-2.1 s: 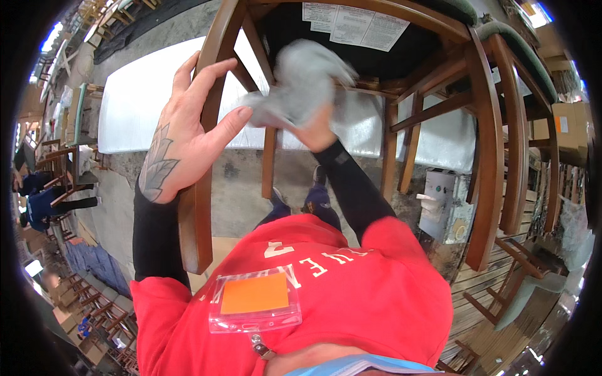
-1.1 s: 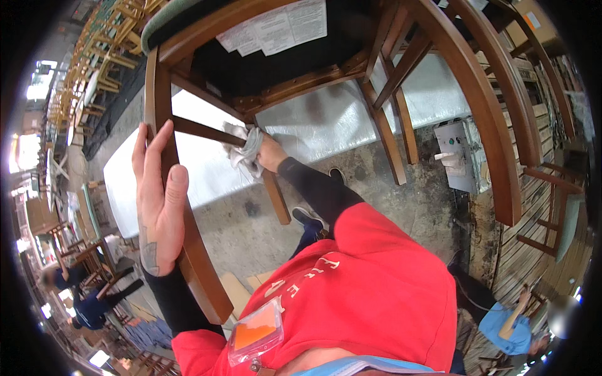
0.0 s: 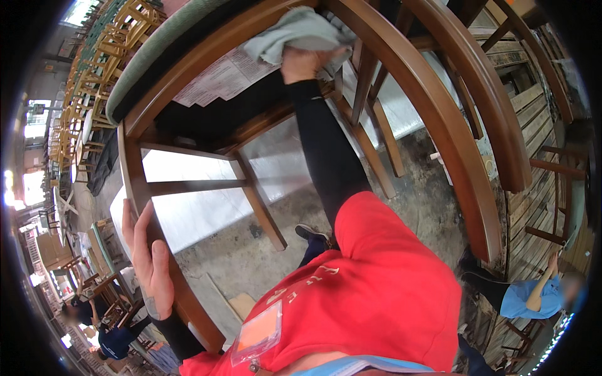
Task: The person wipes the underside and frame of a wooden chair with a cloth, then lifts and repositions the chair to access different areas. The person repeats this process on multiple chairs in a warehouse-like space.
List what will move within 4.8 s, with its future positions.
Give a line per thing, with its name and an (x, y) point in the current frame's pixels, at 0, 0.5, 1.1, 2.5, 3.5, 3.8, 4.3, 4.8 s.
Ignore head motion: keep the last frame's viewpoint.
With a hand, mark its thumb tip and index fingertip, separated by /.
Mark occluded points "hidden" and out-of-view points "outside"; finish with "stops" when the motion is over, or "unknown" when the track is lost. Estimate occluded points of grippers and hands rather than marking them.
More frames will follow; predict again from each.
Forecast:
gray cloth: (299, 34) (198, 93) (173, 113) (259, 132) (335, 96) (273, 127) (232, 174) (262, 154)
left hand: (159, 243)/(148, 207) (177, 235)/(152, 196) (185, 242)/(154, 206) (181, 246)/(152, 207) (174, 248)/(146, 205) (177, 245)/(150, 203) (180, 247)/(152, 207) (175, 245)/(152, 204)
right hand: (299, 28)/(313, 15) (208, 78)/(196, 68) (150, 144)/(136, 130) (274, 141)/(264, 139) (342, 88)/(361, 80) (287, 112)/(301, 114) (227, 169)/(241, 153) (273, 138)/(281, 134)

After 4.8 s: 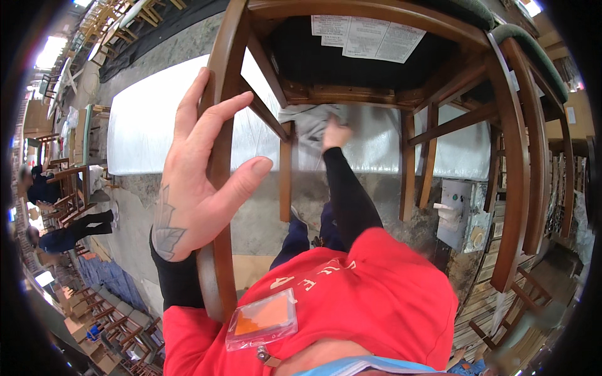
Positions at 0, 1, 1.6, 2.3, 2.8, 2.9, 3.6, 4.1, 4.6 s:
gray cloth: (310, 122) (332, 102) (294, 92) (298, 102) (347, 107) (313, 101) (298, 110) (386, 99) (384, 101)
left hand: (264, 163)/(244, 99) (258, 163)/(239, 98) (252, 161)/(238, 101) (261, 165)/(247, 101) (271, 162)/(248, 99) (268, 163)/(242, 103) (254, 166)/(242, 101) (248, 157)/(236, 104) (245, 157)/(232, 103)
right hand: (331, 114)/(336, 115) (306, 108)/(311, 92) (284, 102)/(289, 89) (301, 119)/(289, 103) (331, 114)/(337, 103) (301, 113)/(307, 101) (303, 116)/(307, 102) (396, 96)/(407, 83) (389, 107)/(397, 96)

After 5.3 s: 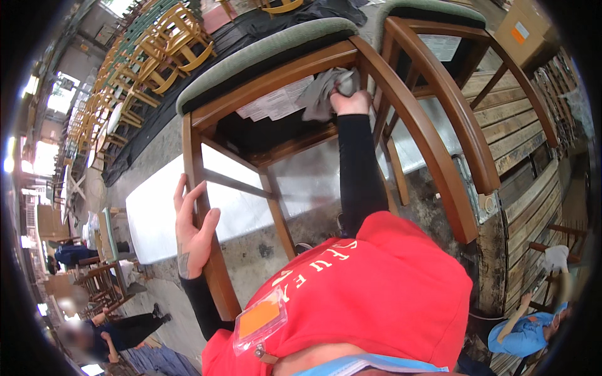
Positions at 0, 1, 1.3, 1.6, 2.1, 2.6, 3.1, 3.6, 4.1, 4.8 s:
gray cloth: (325, 92) (223, 140) (222, 141) (231, 149) (224, 158) (223, 154) (266, 165) (253, 159) (230, 142) (268, 210)
left hand: (214, 215)/(203, 187) (224, 219)/(209, 193) (226, 216)/(210, 191) (227, 215)/(210, 190) (228, 222)/(211, 195) (225, 219)/(209, 192) (219, 220)/(207, 192) (220, 214)/(205, 187) (218, 212)/(209, 188) (212, 217)/(205, 194)
right hand: (347, 78)/(347, 72) (220, 140)/(224, 129) (227, 130)/(227, 125) (232, 149)/(229, 139) (223, 157)/(223, 145) (221, 160)/(223, 153) (276, 175)/(269, 171) (257, 170)/(249, 157) (231, 168)/(217, 167) (278, 214)/(268, 210)

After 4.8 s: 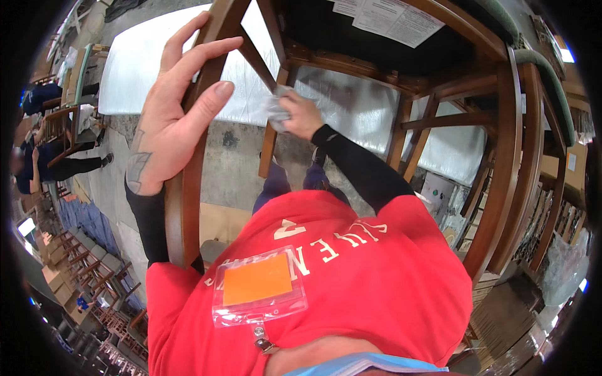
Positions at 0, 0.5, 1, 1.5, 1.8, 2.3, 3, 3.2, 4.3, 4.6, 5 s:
gray cloth: (277, 107) (299, 162) (367, 182) (316, 110) (326, 89) stops
wooden chair with green upholstery: (529, 118) (529, 118) (529, 118) (529, 118) (529, 118) (529, 118) (525, 139) (527, 146) (482, 113) (490, 125) (494, 123)
left hand: (226, 88)/(237, 46) (223, 80)/(235, 34) (212, 53)/(235, 18) (222, 164)/(236, 157) (261, 220)/(259, 218) (326, 206)/(312, 207) (347, 197)/(336, 198) (390, 198)/(383, 199) (462, 87)/(459, 90) (465, 88)/(459, 93) (455, 86)/(449, 92)
right hand: (283, 117)/(275, 105) (309, 162)/(308, 153) (356, 204)/(361, 199) (324, 147)/(336, 133) (322, 143)/(337, 123) (409, 257)/(403, 256) (538, 186)/(524, 145) (516, 206)/(523, 158) (547, 209)/(537, 187) (561, 174)/(549, 166) (561, 164)/(555, 164)

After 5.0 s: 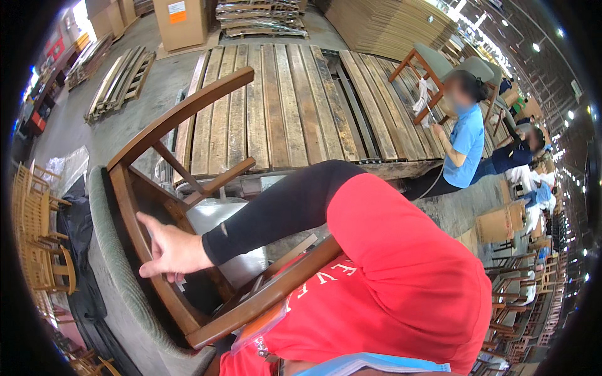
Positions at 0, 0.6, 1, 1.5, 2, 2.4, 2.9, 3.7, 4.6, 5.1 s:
wooden chair with green upholstery: outside outside outside outside outside outside outside outside (199, 325) outside
wooden chair with green upholstery: (179, 258) (168, 248) (174, 207) (241, 68) (268, 41) (268, 42) (266, 40) (266, 40) (266, 40) hidden
left hand: (181, 303)/(187, 294) (182, 312)/(185, 302) (174, 322)/(174, 310) (91, 121)/(93, 115) (200, 17)/(191, 14) (254, 122)/(257, 127) (326, 348)/(338, 340) outside (280, 362)/(265, 368) (257, 373)/(258, 372)
right hand: (144, 274)/(145, 215) (143, 281)/(146, 221) (176, 185)/(174, 169) (296, 16)/(285, 19) (292, 40)/(291, 41) (294, 48)/(296, 45) (253, 193)/(261, 193) outside (183, 158)/(175, 174) (176, 160)/(170, 180)

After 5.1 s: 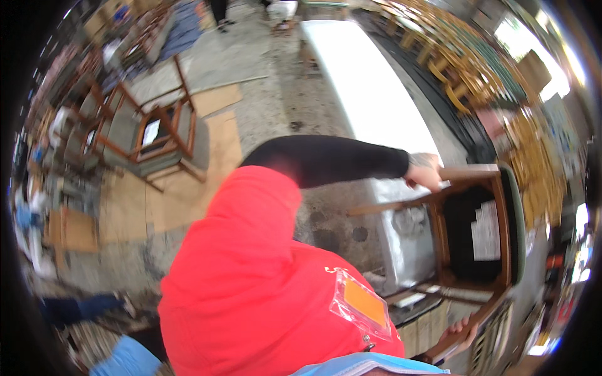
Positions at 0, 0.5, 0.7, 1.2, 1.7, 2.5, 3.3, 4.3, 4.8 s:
wooden chair with green upholstery: (468, 233) (387, 167) stops
wooden chair with green upholstery: (158, 132) (158, 132) (158, 132) (158, 132) (158, 132) (154, 125) (151, 126) (153, 117) (154, 78)
left hand: (436, 191)/(426, 186) (264, 172)/(261, 178) (207, 137)/(205, 143) (124, 118)/(145, 118) (133, 113)/(135, 114) (107, 142)/(109, 143) (109, 145)/(106, 145) (107, 135)/(104, 134) (102, 66)/(100, 68)
right hand: (476, 327)/(475, 313) (363, 280)/(363, 283) (302, 248)/(306, 253) (318, 168)/(319, 172) (262, 119)/(264, 123) (172, 66)/(186, 64) (181, 64)/(189, 62) (195, 58)/(198, 59) (251, 2)/(252, 1)

